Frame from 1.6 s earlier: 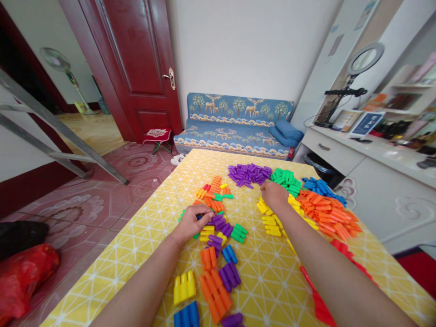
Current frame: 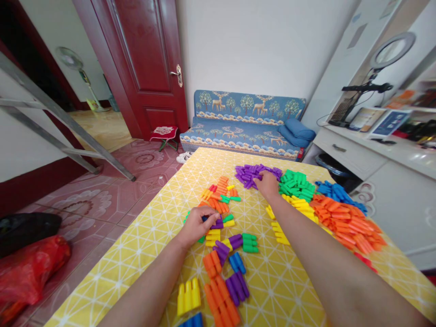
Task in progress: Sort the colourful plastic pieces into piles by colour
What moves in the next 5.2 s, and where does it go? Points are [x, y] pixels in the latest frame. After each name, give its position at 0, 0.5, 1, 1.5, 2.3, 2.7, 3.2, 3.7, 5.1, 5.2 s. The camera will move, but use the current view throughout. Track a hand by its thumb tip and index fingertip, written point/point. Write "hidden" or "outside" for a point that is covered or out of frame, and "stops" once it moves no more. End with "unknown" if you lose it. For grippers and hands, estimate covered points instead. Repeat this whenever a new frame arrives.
green three-tube plastic piece: [250, 243] [250, 243] [250, 243] [250, 243] [248, 241] [247, 218] [294, 173] hidden hidden hidden
left hand: [219, 215]/[219, 221] [219, 215]/[220, 221] [219, 216]/[219, 222] [218, 216]/[217, 224] [219, 216]/[218, 224] [219, 216]/[217, 224] [219, 215]/[217, 225] [219, 215]/[217, 224] [231, 222]/[240, 214] [229, 222]/[236, 214]
right hand: [255, 178]/[258, 174] [258, 181]/[260, 176] [257, 180]/[256, 176] [230, 206]/[225, 199] [241, 247]/[244, 234] [250, 217]/[252, 212] [295, 171]/[297, 170] unknown

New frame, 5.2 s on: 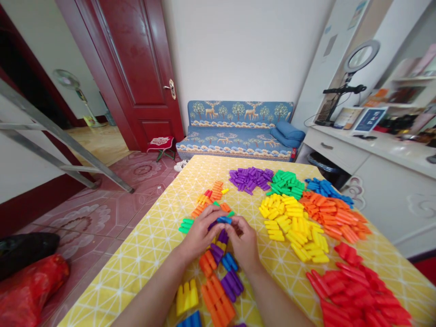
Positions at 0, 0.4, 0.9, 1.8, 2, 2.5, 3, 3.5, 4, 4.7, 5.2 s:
blue two-tube plastic piece: [224, 220] [239, 211] [240, 210] [231, 223] [215, 238] [225, 224] [227, 220] [229, 218] [232, 217] [228, 225] [308, 171]
blue two-tube plastic piece: [230, 263] [230, 263] [232, 246] [202, 209] [202, 206] [220, 221] [221, 221] [222, 221] [225, 221] [223, 226] [234, 233]
left hand: [221, 222]/[227, 214] [220, 248]/[226, 241] [229, 252]/[242, 247] [209, 213]/[208, 207] [207, 208]/[207, 203] [226, 229]/[229, 216] [224, 227]/[229, 215] [224, 226]/[228, 217] [224, 227]/[227, 217] [223, 227]/[227, 221] [223, 226]/[227, 225]
right hand: [228, 225]/[228, 223] [241, 214]/[242, 219] [242, 213]/[243, 217] [234, 224]/[229, 227] [222, 237]/[217, 235] [232, 221]/[227, 223] [228, 222]/[225, 218] [229, 223]/[231, 211] [233, 219]/[233, 213] [229, 225]/[227, 222] [316, 172]/[318, 169]

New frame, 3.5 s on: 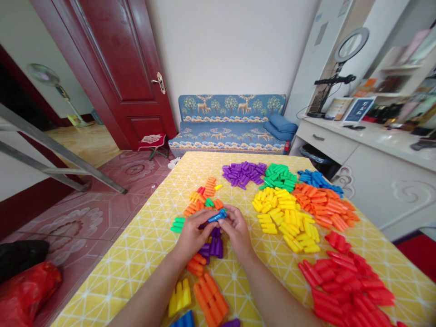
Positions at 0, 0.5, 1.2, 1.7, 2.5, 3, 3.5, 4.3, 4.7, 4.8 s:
blue two-tube plastic piece: [221, 214] [224, 214] [220, 221] [300, 164] [300, 174] hidden hidden hidden hidden hidden
blue two-tube plastic piece: [214, 218] [217, 217] [216, 223] [227, 229] [227, 229] [227, 229] [230, 227] [301, 176] hidden hidden
left hand: [216, 223]/[220, 214] [216, 224]/[219, 214] [215, 224]/[219, 217] [215, 223]/[219, 222] stops
right hand: [220, 219]/[223, 208] [224, 215]/[225, 209] [221, 222]/[219, 218] [307, 163]/[309, 161] [302, 172]/[302, 170] [258, 185]/[255, 184] [233, 230]/[230, 225] [307, 180]/[301, 177] [303, 169]/[298, 165] [295, 161]/[294, 156]

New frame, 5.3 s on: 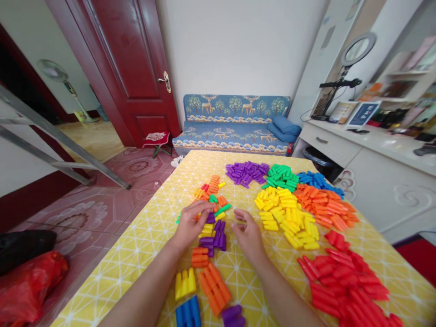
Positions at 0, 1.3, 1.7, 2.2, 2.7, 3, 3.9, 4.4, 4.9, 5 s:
narrow green plastic piece: [223, 209] [231, 219] [232, 219] [234, 216] [238, 212] [237, 212] [236, 212] [237, 214] [229, 215] [229, 217]
green three-tube plastic piece: hidden [218, 200] [223, 204] [219, 197] [220, 210] [220, 209] [220, 207] [221, 206] stops
left hand: [208, 210]/[215, 208] [224, 200]/[225, 193] [228, 217]/[232, 196] [225, 203]/[223, 187] [226, 203]/[228, 204] [226, 223]/[231, 199] [222, 214]/[228, 207] [227, 210]/[230, 202] [225, 208]/[232, 198] [224, 208]/[232, 198]
right hand: [233, 223]/[235, 212] [234, 226]/[226, 215] [233, 221]/[225, 211] [232, 215]/[228, 214] [236, 213]/[236, 208] [235, 212]/[236, 208] [237, 215]/[235, 210] [235, 215]/[233, 209] [234, 221]/[225, 209] [233, 222]/[225, 213]

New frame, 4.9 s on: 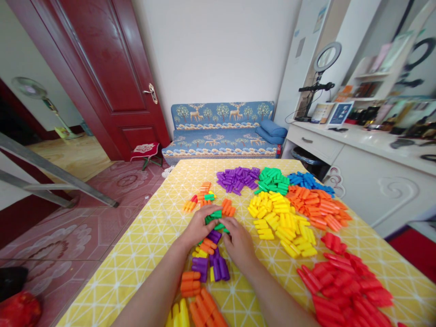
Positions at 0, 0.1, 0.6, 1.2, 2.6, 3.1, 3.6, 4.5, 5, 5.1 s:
narrow green plastic piece: [222, 228] [222, 230] [227, 228] [238, 208] [279, 186] [279, 187] [280, 185] hidden hidden hidden
green three-tube plastic piece: [214, 216] [214, 216] [214, 217] [215, 215] [214, 215] [214, 215] [214, 215] [213, 215] [210, 232] [210, 232]
orange plastic piece: [230, 210] [230, 210] [230, 210] [230, 210] [230, 210] [230, 210] [230, 210] [230, 210] [224, 217] [227, 218]
orange plastic piece: [226, 205] [226, 205] [226, 205] [226, 205] [226, 205] [226, 205] [226, 205] [226, 205] [214, 214] [215, 214]
right hand: [227, 235]/[217, 222] [226, 235]/[217, 226] [229, 231]/[222, 223] [236, 209]/[233, 204] [277, 179]/[281, 183] [277, 184]/[281, 183] [277, 183]/[281, 185] [234, 205]/[228, 195] [227, 221]/[220, 213] [227, 223]/[221, 213]

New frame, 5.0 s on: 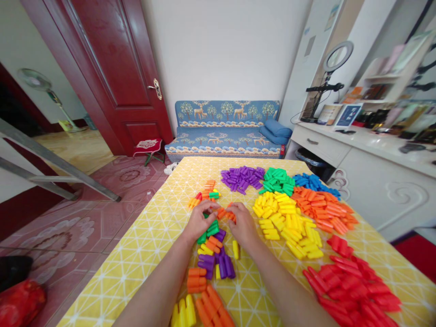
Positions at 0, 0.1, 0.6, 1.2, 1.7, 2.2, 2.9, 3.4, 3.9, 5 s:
orange plastic piece: [230, 215] [233, 217] [229, 213] [235, 210] [233, 212] [237, 210] [315, 193] hidden hidden hidden
left hand: [218, 213]/[221, 209] [217, 217]/[223, 204] [223, 217]/[225, 207] [217, 211]/[218, 202] [214, 224]/[227, 213] [220, 213]/[222, 207] [219, 212]/[220, 203] [218, 213]/[220, 202] [222, 216]/[222, 207] [211, 209]/[219, 196]
right hand: [232, 220]/[225, 211] [233, 221]/[227, 212] [228, 215]/[226, 212] [235, 211]/[234, 209] [235, 216]/[229, 206] [234, 213]/[236, 202] [313, 195]/[313, 190] [256, 198]/[251, 194] [221, 217]/[222, 204] [231, 207]/[228, 209]

